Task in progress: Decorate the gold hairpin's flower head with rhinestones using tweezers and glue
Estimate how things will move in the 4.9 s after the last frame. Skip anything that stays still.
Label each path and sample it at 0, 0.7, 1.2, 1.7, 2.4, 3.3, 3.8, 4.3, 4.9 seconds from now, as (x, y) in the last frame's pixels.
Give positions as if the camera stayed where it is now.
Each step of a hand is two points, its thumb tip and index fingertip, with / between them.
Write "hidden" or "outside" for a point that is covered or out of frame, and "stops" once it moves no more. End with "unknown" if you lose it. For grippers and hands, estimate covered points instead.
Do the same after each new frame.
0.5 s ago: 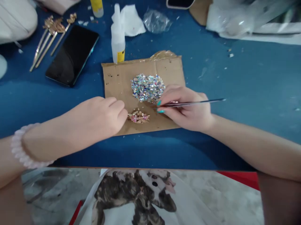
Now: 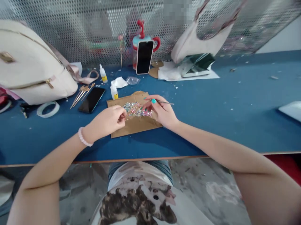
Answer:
gold hairpin with pink rhinestone flower head: (133, 112) (136, 115) (137, 119) (135, 121) (135, 118) (137, 115) (138, 116) (140, 117) (140, 118)
metal tweezers: (160, 103) (155, 106) (164, 111) (151, 117) (152, 117) (155, 120) (156, 120) (159, 122) (159, 124)
left hand: (121, 119)/(124, 119) (132, 122)/(132, 127) (137, 124)/(143, 119) (136, 125)/(143, 118) (137, 121)/(141, 113) (135, 123)/(140, 111) (134, 124)/(140, 111) (134, 126)/(141, 112) (134, 126)/(142, 113)
right hand: (151, 100)/(143, 102) (139, 111)/(134, 109) (149, 113)/(146, 108) (147, 117)/(144, 117) (147, 116)/(142, 117) (147, 117)/(144, 118) (148, 118)/(145, 120) (150, 119)/(146, 120) (150, 120)/(148, 123)

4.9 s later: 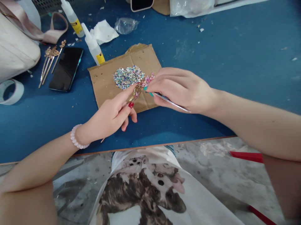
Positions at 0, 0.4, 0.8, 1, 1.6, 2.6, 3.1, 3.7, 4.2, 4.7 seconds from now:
gold hairpin with pink rhinestone flower head: (136, 93) (136, 93) (136, 92) (136, 92) (135, 91) (130, 80) (130, 80) (135, 86) (137, 88) (138, 91)
metal tweezers: (167, 100) (168, 102) (169, 102) (169, 103) (170, 103) (171, 101) (169, 104) (178, 96) (178, 99) (182, 91)
left hand: (128, 107)/(139, 84) (128, 108)/(139, 85) (129, 107)/(139, 86) (129, 106)/(139, 86) (129, 105)/(137, 84) (130, 93)/(137, 87) (129, 92)/(136, 85) (135, 98)/(142, 88) (136, 101)/(145, 89) (135, 103)/(143, 85)
right hand: (153, 96)/(150, 99) (153, 95)/(153, 102) (153, 96)/(153, 102) (152, 95)/(153, 102) (153, 96)/(153, 103) (151, 98)/(149, 102) (151, 100)/(148, 104) (157, 93)/(151, 95) (156, 94)/(151, 95) (157, 89)/(151, 92)

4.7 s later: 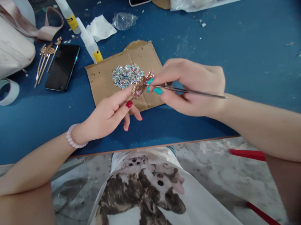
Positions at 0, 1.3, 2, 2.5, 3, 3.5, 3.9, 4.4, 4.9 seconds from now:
metal tweezers: (183, 91) (179, 98) (176, 102) (172, 107) (171, 110) (172, 110) (173, 112) (177, 117) (179, 121)
left hand: (134, 103)/(142, 84) (132, 104)/(141, 86) (133, 104)/(139, 86) (133, 104)/(140, 86) (135, 104)/(141, 85) (134, 103)/(144, 89) stops
right hand: (156, 88)/(150, 91) (155, 92)/(152, 96) (155, 95)/(153, 101) (155, 98)/(156, 100) (154, 99)/(156, 100) (155, 96)/(155, 96) (157, 103)/(155, 94) (158, 99)/(156, 94) (155, 96)/(156, 96)

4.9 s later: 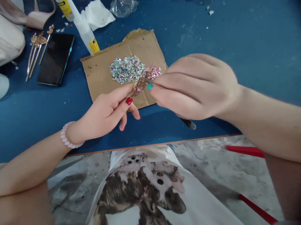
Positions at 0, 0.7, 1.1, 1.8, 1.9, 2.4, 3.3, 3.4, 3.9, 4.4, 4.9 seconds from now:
gold hairpin with pink rhinestone flower head: (138, 87) (138, 87) (137, 86) (138, 87) (138, 87) (138, 90) (141, 91) stops
metal tweezers: (183, 119) (174, 112) (173, 107) (178, 116) (178, 116) (175, 116) (196, 95) (200, 95) (204, 94) (196, 102) (208, 97)
left hand: (133, 100)/(145, 86) (134, 100)/(146, 86) (135, 99)/(146, 87) (134, 100)/(146, 85) (134, 101)/(147, 87) (132, 103)/(148, 95) (131, 105)/(144, 102) (131, 105)/(146, 98) (131, 104)/(147, 93) stops
right hand: (157, 91)/(158, 92) (156, 97)/(155, 93) (160, 91)/(157, 91) (157, 94)/(160, 94) (157, 93)/(159, 93) (157, 95)/(159, 94) (158, 91)/(151, 95) (159, 92)/(151, 94) (159, 93)/(152, 91) (160, 92)/(152, 97) (162, 90)/(153, 94)

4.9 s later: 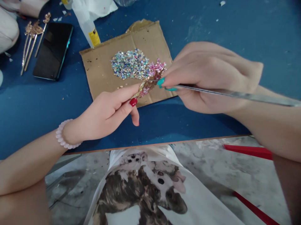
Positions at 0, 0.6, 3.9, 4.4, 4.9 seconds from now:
gold hairpin with pink rhinestone flower head: (145, 88) (146, 88) (127, 95) stops
metal tweezers: (223, 94) (226, 89) hidden hidden (154, 8)
white glue bottle with yellow label: (87, 23) (87, 23) (87, 24) (79, 18) (92, 30)
left hand: (136, 102)/(151, 88) (136, 103)/(152, 90) (94, 21)/outside (81, 8)/(76, 1) (95, 29)/(95, 11)

